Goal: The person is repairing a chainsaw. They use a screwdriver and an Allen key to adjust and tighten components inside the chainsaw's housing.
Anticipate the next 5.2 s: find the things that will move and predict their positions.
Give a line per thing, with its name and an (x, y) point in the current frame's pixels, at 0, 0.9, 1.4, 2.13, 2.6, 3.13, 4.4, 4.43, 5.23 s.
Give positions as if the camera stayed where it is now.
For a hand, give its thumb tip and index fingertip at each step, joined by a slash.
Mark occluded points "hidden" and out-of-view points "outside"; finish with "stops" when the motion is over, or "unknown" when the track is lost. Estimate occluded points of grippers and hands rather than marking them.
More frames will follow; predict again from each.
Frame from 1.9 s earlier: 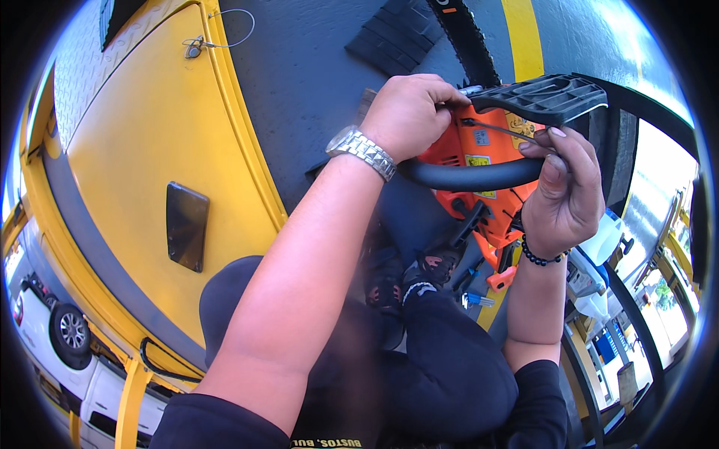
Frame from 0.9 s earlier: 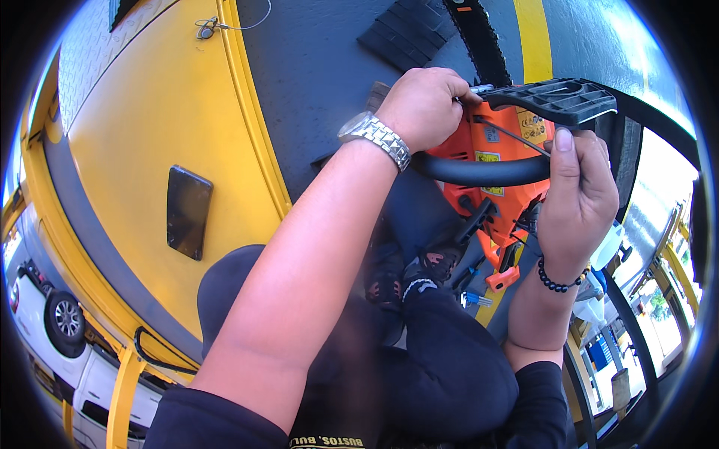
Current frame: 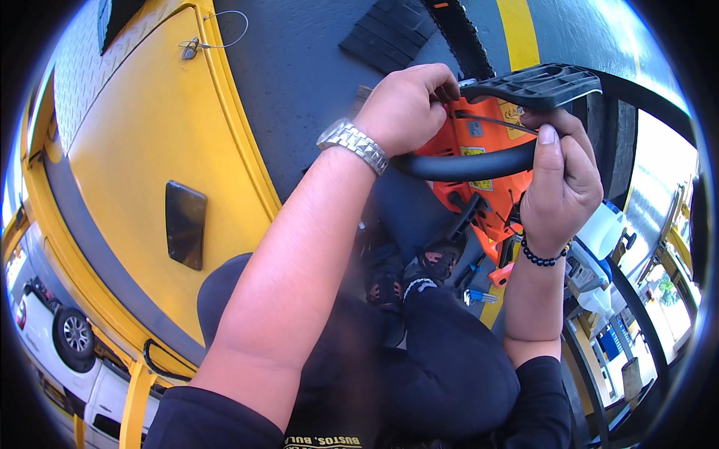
left hand: (439, 106)/(448, 93) (467, 124)/(462, 106) (464, 120)/(459, 104) (464, 119)/(463, 105) (428, 100)/(454, 88) (472, 129)/(470, 113) (469, 123)/(472, 109) (468, 122)/(471, 109) (467, 118)/(467, 106)
right hand: (542, 124)/(537, 151) (557, 119)/(563, 103) (538, 141)/(540, 115) (514, 136)/(515, 117) (513, 130)/(524, 134) (504, 131)/(516, 140) (503, 156)/(524, 128) (502, 158)/(522, 129) (526, 136)/(535, 146)

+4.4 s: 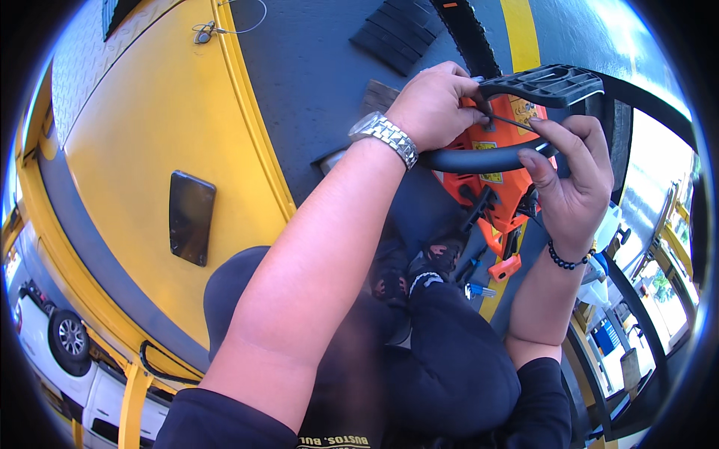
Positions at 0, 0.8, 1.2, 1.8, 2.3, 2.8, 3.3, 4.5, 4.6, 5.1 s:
long metal Allen key: (518, 123) (520, 118) (522, 125) (514, 128) (506, 117) (529, 112) (522, 122) (525, 129) (524, 121) (523, 120)
left hand: (478, 119)/(482, 107) (478, 115)/(478, 104) (476, 115)/(478, 104) (460, 92)/(474, 87) (458, 87)/(481, 86) (452, 93)/(481, 92) (483, 110)/(492, 96) (485, 119)/(485, 107) stops
right hand: (518, 152)/(536, 126) (539, 133)/(546, 142) (533, 153)/(543, 126) (548, 138)/(549, 119) (543, 135)/(549, 140) (572, 118)/(569, 128) (560, 130)/(557, 144) (551, 132)/(564, 119) (546, 127)/(561, 133) (534, 146)/(549, 123)

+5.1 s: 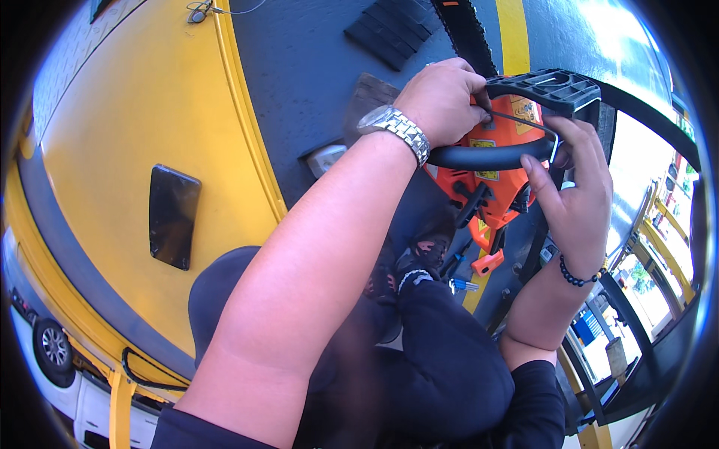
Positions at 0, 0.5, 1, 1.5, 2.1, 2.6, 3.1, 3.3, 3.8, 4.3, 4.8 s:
orange chainsaw: (497, 137) (497, 137) (493, 134) (497, 136) (460, 128) stops
long metal Allen key: (526, 121) (522, 130) (529, 124) (528, 121) (530, 117) (549, 193) (554, 256) (513, 288) (498, 285) (513, 294) (513, 301)
left hand: (481, 116)/(478, 105) (480, 119)/(479, 104) (481, 119)/(478, 102) (484, 116)/(478, 100) (485, 142)/(473, 138) (417, 220)/(408, 209) (350, 200)/(342, 188) (341, 189)/(333, 176) (347, 180)/(333, 170) (349, 188)/(339, 182) (350, 189)/(339, 183)
right hand: (536, 146)/(551, 126) (541, 121)/(549, 126) (546, 139)/(562, 139) (546, 153)/(557, 124) (569, 121)/(561, 119) unknown

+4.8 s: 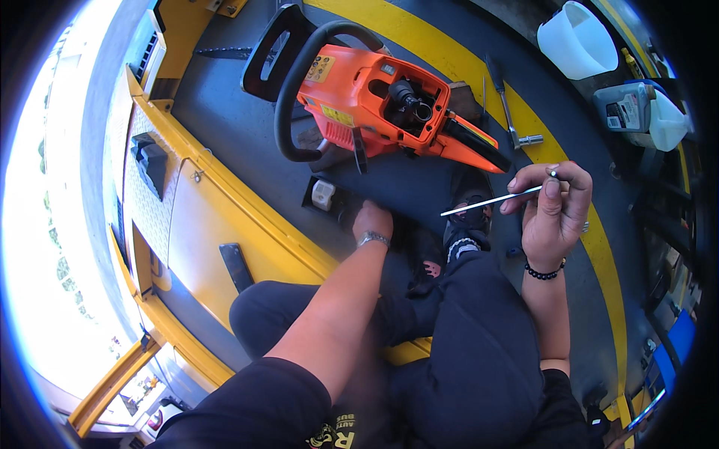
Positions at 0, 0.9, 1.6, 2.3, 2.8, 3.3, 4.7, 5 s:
orange chainsaw: (359, 99) (359, 99) (359, 99) (359, 99) (381, 100) (376, 133) stops
long metal Allen key: (499, 199) (465, 168) (439, 189) (488, 179) (541, 135) (526, 165) (439, 110) (458, 113)
small black screw: hidden (407, 212) (411, 222) (419, 190) (493, 119) (481, 142) hidden hidden
left hand: (380, 209)/(373, 210) (400, 218)/(398, 211) (402, 231)/(401, 219) (414, 207)/(409, 188) (320, 95)/(302, 89) (331, 154)/(323, 164) (323, 166)/(317, 174) (326, 165)/(321, 172)
right hand: (553, 179)/(551, 162) (515, 114)/(507, 101) (431, 195)/(425, 180) (440, 190)/(425, 182) (505, 120)/(499, 116) (493, 145)/(487, 139) (430, 109)/(425, 100) (431, 110)/(421, 88)

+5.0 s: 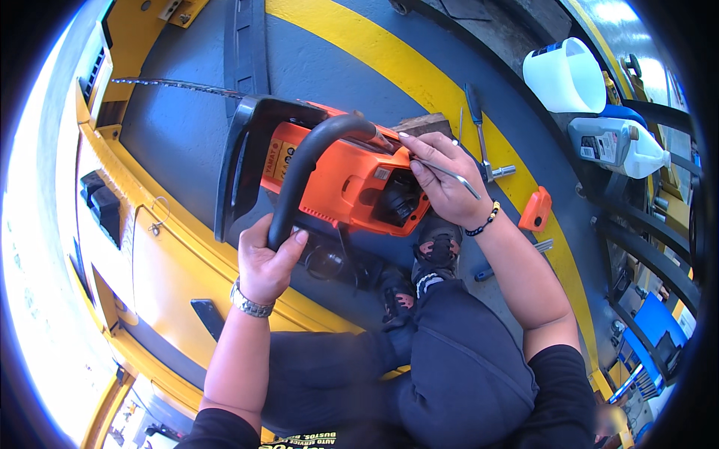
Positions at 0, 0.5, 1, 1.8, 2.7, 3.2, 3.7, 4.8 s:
orange chainsaw: (343, 177) (342, 176) (341, 177) (342, 173) (340, 153) (344, 146) stops
long metal Allen key: (443, 171) (433, 199) (440, 186) (433, 183) (418, 85) (414, 75) (414, 77) (415, 98)
left hand: (302, 233)/(294, 236) (303, 235)/(291, 237) (300, 234)/(291, 238) (299, 226)/(288, 231) (275, 182)/(273, 189) (288, 169)/(280, 171) stops
right hand: (413, 165)/(405, 141) (414, 174)/(423, 171) (419, 175)/(420, 168) (407, 169)/(421, 164) (395, 112)/(396, 103) (400, 104)/(403, 95) (403, 98)/(406, 92) (408, 55)/(404, 68)

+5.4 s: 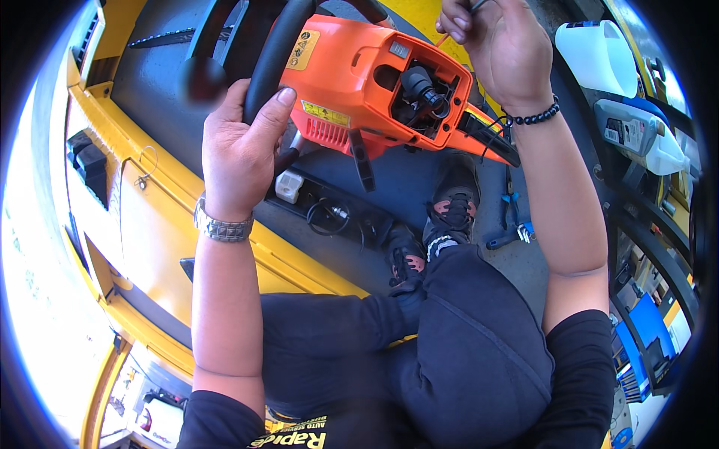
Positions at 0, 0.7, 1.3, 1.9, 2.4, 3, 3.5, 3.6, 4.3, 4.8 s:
long metal Allen key: (448, 34) (451, 23) (448, 24) (444, 22) (446, 33) (436, 25) (441, 35) (447, 34) (449, 19) (448, 22)
right hand: outside outside outside outside/(449, 14) outside/(432, 2) outside outside outside (445, 17)/(452, 13) (445, 35)/(460, 44)

